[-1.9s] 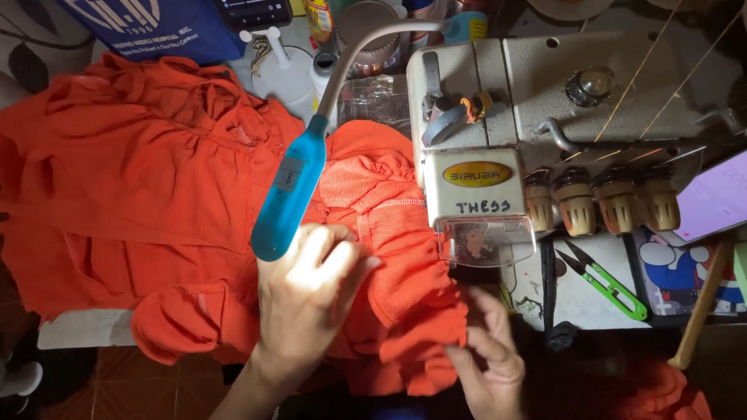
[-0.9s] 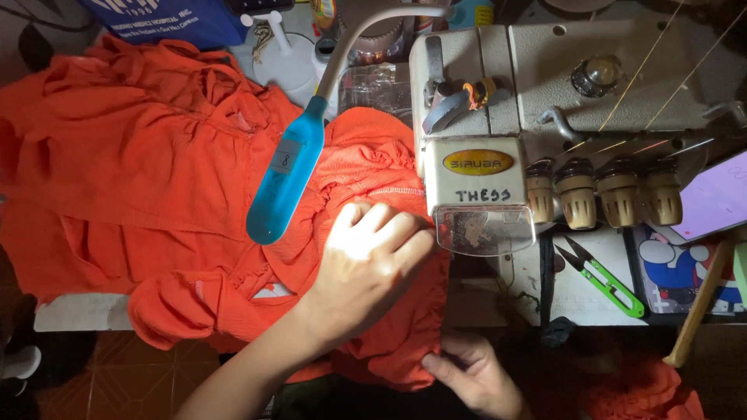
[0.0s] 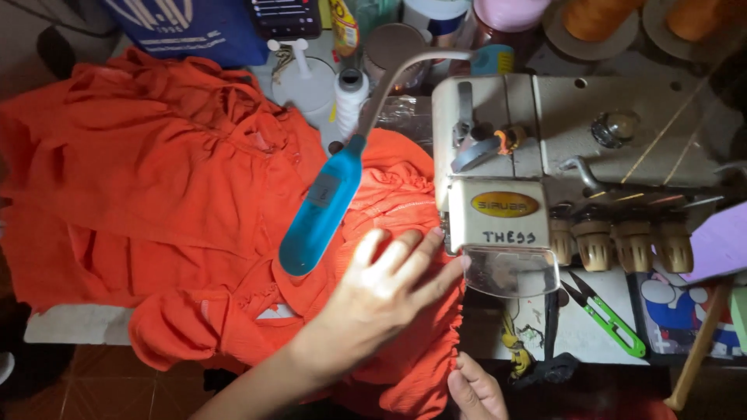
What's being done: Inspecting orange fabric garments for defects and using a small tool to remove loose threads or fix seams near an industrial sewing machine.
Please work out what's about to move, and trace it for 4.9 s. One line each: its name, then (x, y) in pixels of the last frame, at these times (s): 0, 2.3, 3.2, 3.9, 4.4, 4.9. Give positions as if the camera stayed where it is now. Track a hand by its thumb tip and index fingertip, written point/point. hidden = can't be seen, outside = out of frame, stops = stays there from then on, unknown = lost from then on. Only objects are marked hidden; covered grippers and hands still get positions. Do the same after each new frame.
orange ruffled garment: (362, 257) (374, 267) (390, 286) (372, 254) (369, 251) (389, 264)
left hand: (423, 281)/(464, 261) (426, 280)/(444, 258) (384, 245)/(384, 240) (448, 271)/(454, 262) (431, 277)/(457, 248) (414, 306)/(382, 264)
right hand: (452, 382)/(447, 352) (466, 408)/(438, 395) (461, 388)/(474, 367) (455, 377)/(464, 355) (468, 366)/(471, 343) (442, 353)/(434, 357)

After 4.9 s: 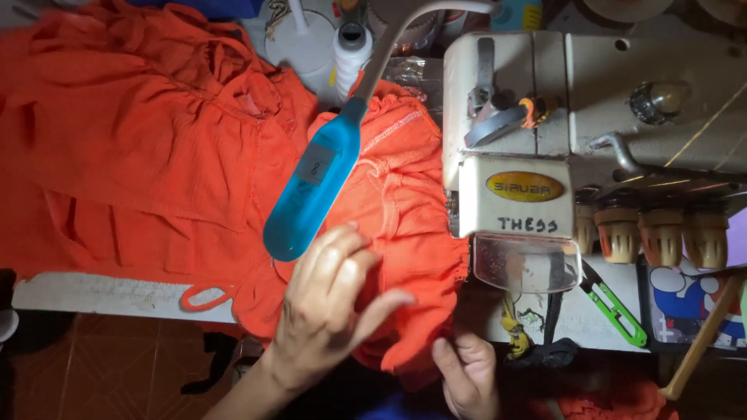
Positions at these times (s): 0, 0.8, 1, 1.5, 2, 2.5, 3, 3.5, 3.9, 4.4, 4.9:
orange ruffled garment: (385, 251) (362, 241) (363, 236) (364, 239) (365, 264) (364, 289) (352, 292) (379, 288) (368, 273) (351, 270) (346, 273)
left hand: (410, 302)/(377, 256) (452, 272)/(440, 272) (446, 266)/(455, 260) (432, 275)/(453, 245) (317, 221)/(311, 173) (164, 306)/(137, 270) (115, 251)/(115, 123) (272, 235)/(279, 224) (354, 299)/(356, 274) (422, 358)/(473, 376) outside/(414, 394)
right hand: (439, 342)/(430, 346) (454, 353)/(431, 353) (456, 354)/(425, 341) (468, 348)/(448, 362) (445, 356)/(366, 378) (427, 373)/(377, 367) (416, 374)/(378, 372) (448, 394)/outside (470, 365)/(423, 354) outside (426, 412)/(414, 370)

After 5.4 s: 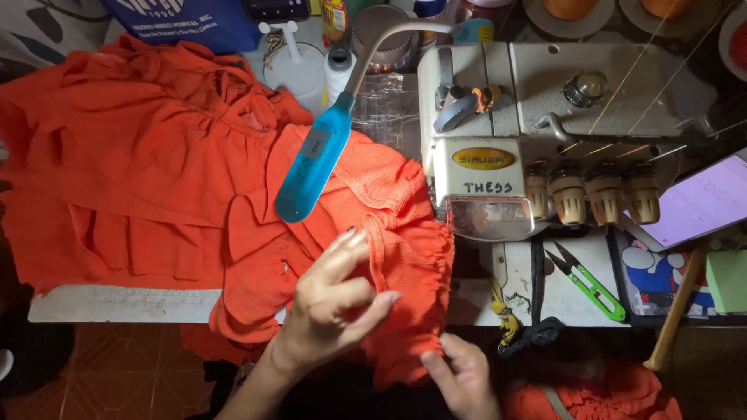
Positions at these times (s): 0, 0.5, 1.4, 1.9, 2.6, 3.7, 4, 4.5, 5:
orange ruffled garment: (350, 245) (346, 237) (340, 250) (355, 241) (341, 240) (357, 248) (371, 247) (357, 245) (353, 242)
left hand: (398, 295)/(366, 303) (434, 260)/(438, 248) (419, 242)/(428, 223) (408, 269)/(404, 234) (431, 240)/(430, 246) (402, 242)/(427, 215) (382, 222)/(374, 212) (434, 232)/(437, 232) (446, 235)/(443, 222)
right hand: (425, 351)/(416, 349) (446, 365)/(443, 370) (440, 353)/(433, 339) (459, 334)/(450, 329) (437, 318)/(435, 286) (433, 354)/(417, 321) (424, 342)/(415, 336) (435, 338)/(432, 345) (431, 331)/(404, 334)

